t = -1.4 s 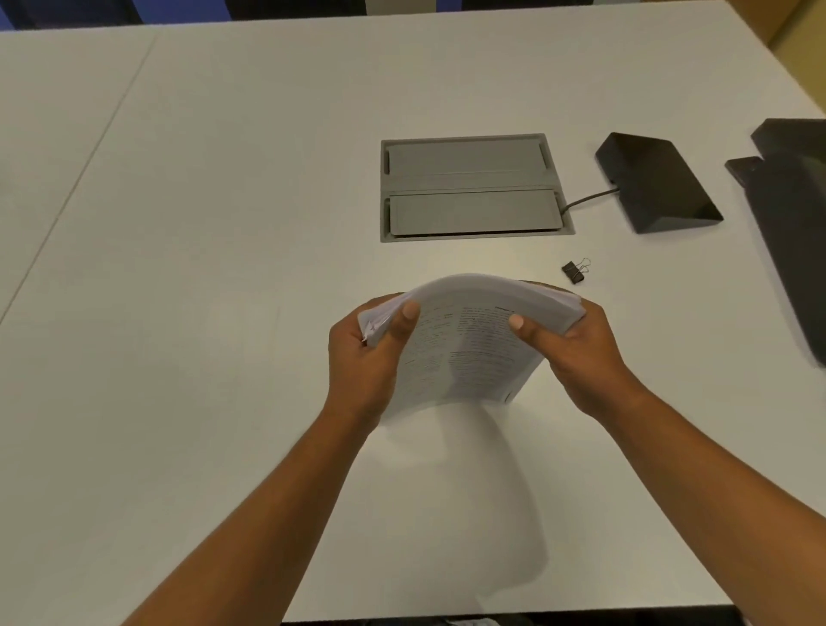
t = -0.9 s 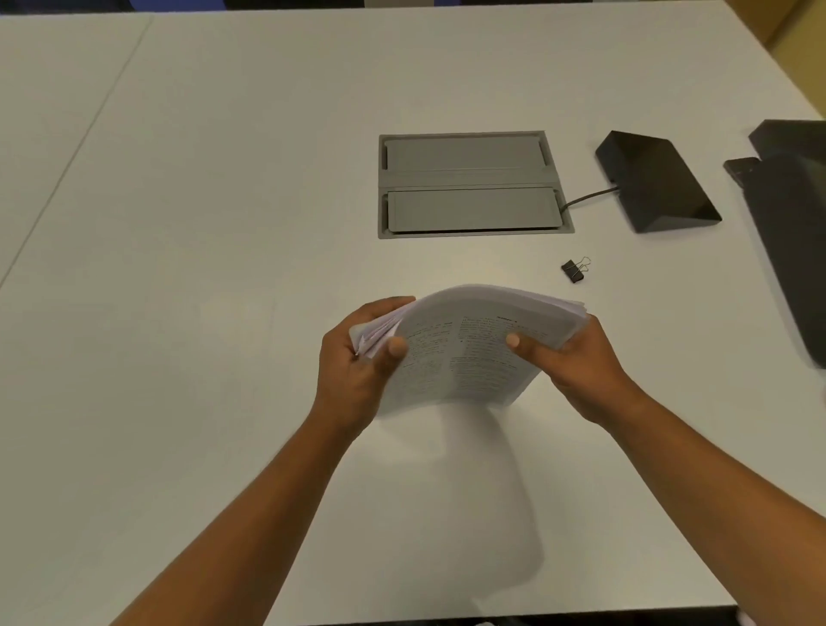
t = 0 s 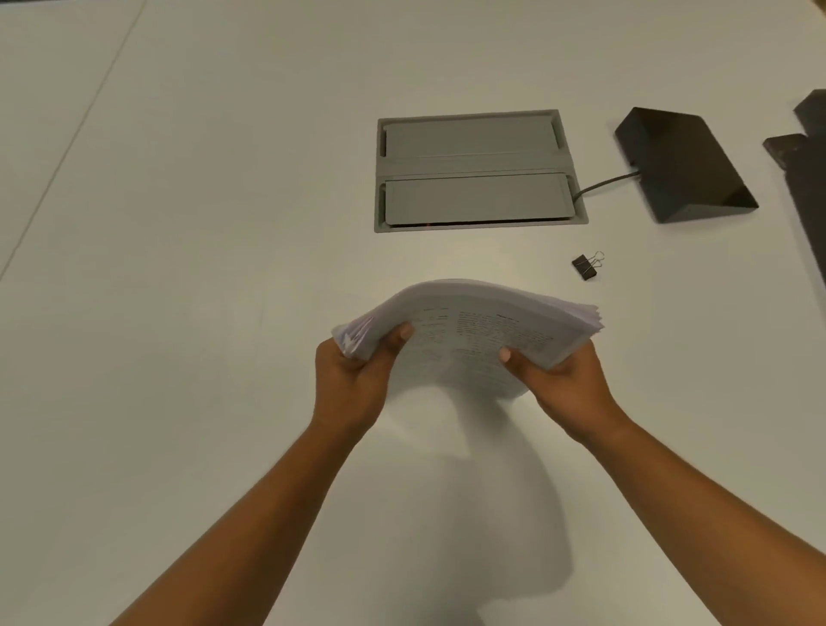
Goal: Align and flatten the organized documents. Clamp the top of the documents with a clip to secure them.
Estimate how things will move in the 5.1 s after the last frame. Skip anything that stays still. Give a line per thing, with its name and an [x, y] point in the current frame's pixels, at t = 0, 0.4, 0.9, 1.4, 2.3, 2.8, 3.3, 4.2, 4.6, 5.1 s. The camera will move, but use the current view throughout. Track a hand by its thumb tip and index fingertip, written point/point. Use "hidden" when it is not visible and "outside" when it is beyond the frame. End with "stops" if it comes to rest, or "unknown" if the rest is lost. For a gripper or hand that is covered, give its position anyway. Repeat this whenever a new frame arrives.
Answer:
stack of printed papers: [462, 338] [471, 307] [472, 298] [469, 329] [455, 328] [460, 335] [458, 332] [457, 326] [457, 329] [457, 335]
black binder clip: [585, 267] [585, 267] [585, 267] [585, 267] [581, 261] [507, 245] [435, 231] [431, 238] [431, 241] [410, 245]
left hand: [411, 325]/[408, 309] [428, 322]/[421, 297] [430, 327]/[426, 295] [397, 255]/[408, 253] [405, 264]/[413, 255] [405, 272]/[412, 267] [407, 269]/[414, 260] [415, 264]/[423, 253] [414, 266]/[420, 257] [398, 265]/[406, 263]
right hand: [501, 348]/[512, 308] [495, 342]/[506, 303] [492, 346]/[493, 321] [507, 368]/[496, 347] [587, 253]/[599, 257] [518, 248]/[521, 245] [444, 245]/[451, 228] [441, 236]/[442, 228] [440, 247]/[427, 221] [505, 295]/[496, 293]

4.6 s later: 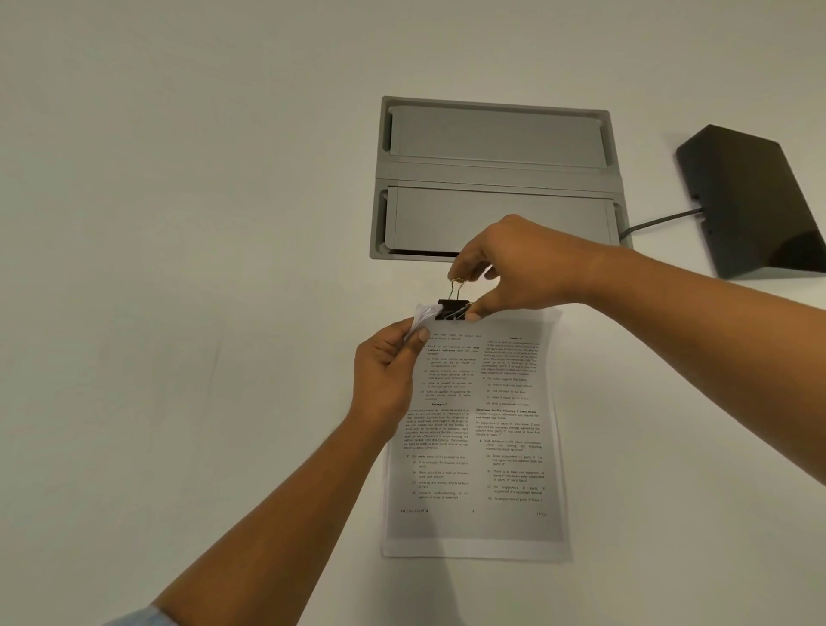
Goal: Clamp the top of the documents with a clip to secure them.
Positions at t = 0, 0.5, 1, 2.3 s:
stack of printed papers: [476, 426] [472, 423] [473, 372] [473, 392]
black binder clip: [453, 308] [421, 299] [434, 258] [425, 278]
left hand: [423, 330]/[432, 316] [401, 325]/[413, 319] [410, 347]/[405, 341] [428, 391]/[390, 335]
right hand: [464, 317]/[446, 270] [535, 369]/[521, 360] [534, 321]/[529, 315] [495, 381]/[525, 328]

